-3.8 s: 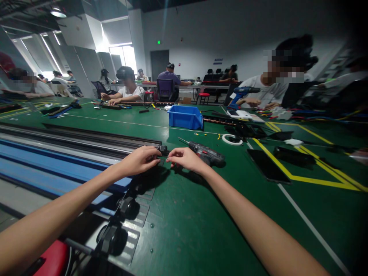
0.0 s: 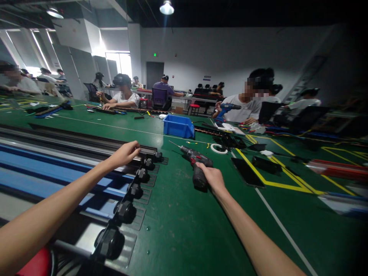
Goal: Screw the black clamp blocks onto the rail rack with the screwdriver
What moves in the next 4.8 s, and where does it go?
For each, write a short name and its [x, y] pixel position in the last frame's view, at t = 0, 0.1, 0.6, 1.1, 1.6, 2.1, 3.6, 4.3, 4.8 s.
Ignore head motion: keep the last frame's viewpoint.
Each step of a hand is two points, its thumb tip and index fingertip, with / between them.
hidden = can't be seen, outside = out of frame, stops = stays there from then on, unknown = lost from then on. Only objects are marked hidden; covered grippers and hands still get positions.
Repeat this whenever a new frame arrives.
black and red cordless screwdriver: [198, 164] [201, 163] [204, 169] [188, 178] [188, 177] [188, 177] [197, 162] stops
left hand: [141, 150]/[139, 152] [140, 150]/[138, 152] [139, 149]/[137, 151] [143, 150]/[143, 151] [145, 151]/[145, 153] [145, 152]/[145, 153] [156, 156]/[152, 154] [155, 156]/[150, 158] [155, 156]/[149, 157]
right hand: [199, 164]/[200, 174] [202, 163]/[201, 173] [208, 158]/[197, 163] [188, 168]/[181, 172] [187, 168]/[180, 174] [187, 169]/[180, 174] [196, 155]/[192, 159] [194, 156]/[190, 160] [193, 156]/[189, 161]

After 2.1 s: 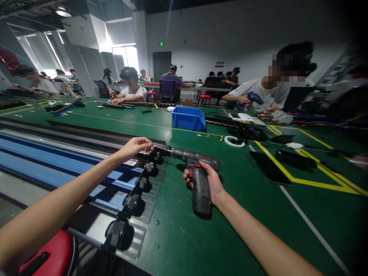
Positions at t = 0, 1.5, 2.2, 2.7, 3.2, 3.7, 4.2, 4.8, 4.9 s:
black and red cordless screwdriver: [200, 172] [210, 155] [208, 156] [207, 157] [204, 155] [207, 155] stops
left hand: [152, 145]/[152, 146] [165, 149]/[161, 147] [164, 150]/[158, 151] stops
right hand: [198, 163]/[190, 169] [209, 148]/[203, 153] [206, 149]/[201, 153] [205, 149]/[200, 154] [200, 149]/[198, 154] [206, 149]/[201, 155] [203, 149]/[199, 156] stops

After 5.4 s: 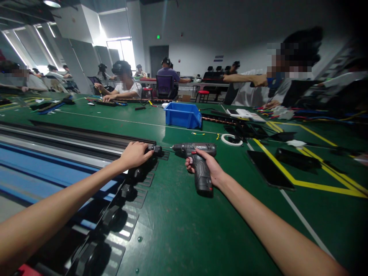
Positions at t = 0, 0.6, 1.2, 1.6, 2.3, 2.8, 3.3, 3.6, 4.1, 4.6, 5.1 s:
left hand: [153, 151]/[147, 153] [153, 151]/[147, 153] [155, 148]/[151, 145] [152, 147]/[152, 148] [151, 147]/[153, 148] [150, 146]/[152, 148] [154, 151]/[150, 150] [153, 150]/[149, 153] stops

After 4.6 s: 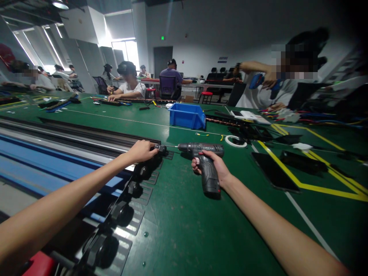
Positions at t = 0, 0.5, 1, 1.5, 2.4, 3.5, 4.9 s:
black and red cordless screwdriver: [206, 160] [206, 156] [204, 156] [204, 158] [288, 207] [279, 203] [210, 171]
right hand: [202, 152]/[198, 158] [199, 150]/[197, 155] [197, 150]/[196, 156] [200, 150]/[195, 157] [287, 194]/[274, 192] [278, 189]/[262, 189] [212, 157]/[201, 168]

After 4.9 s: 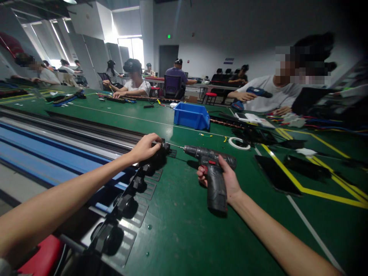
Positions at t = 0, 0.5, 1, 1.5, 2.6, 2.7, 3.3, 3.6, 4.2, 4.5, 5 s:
left hand: [160, 144]/[163, 144] [165, 151]/[164, 146] [164, 150]/[167, 146] [164, 150]/[164, 149] [164, 149]/[165, 147] [165, 152]/[167, 142] [155, 148]/[165, 144] [156, 148]/[165, 144] stops
right hand: [217, 157]/[205, 166] [215, 157]/[202, 168] [214, 157]/[201, 169] [213, 157]/[201, 168] [214, 157]/[203, 167] [214, 157]/[203, 167] [212, 157]/[203, 163] [210, 158]/[202, 164] [209, 158]/[201, 166] stops

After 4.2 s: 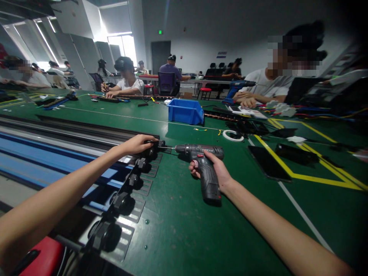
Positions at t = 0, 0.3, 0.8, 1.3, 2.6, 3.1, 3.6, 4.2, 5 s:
left hand: [153, 145]/[159, 141] [152, 145]/[159, 142] [153, 145]/[159, 141] [153, 145]/[159, 142] [155, 146]/[161, 142] [154, 140]/[157, 140] [147, 137]/[141, 145] stops
right hand: [202, 152]/[195, 159] [202, 152]/[195, 160] [200, 152]/[195, 161] [199, 152]/[195, 161] [197, 151]/[193, 159] [204, 150]/[197, 158] [210, 149]/[198, 150] [206, 155]/[199, 158] [204, 156]/[208, 171]

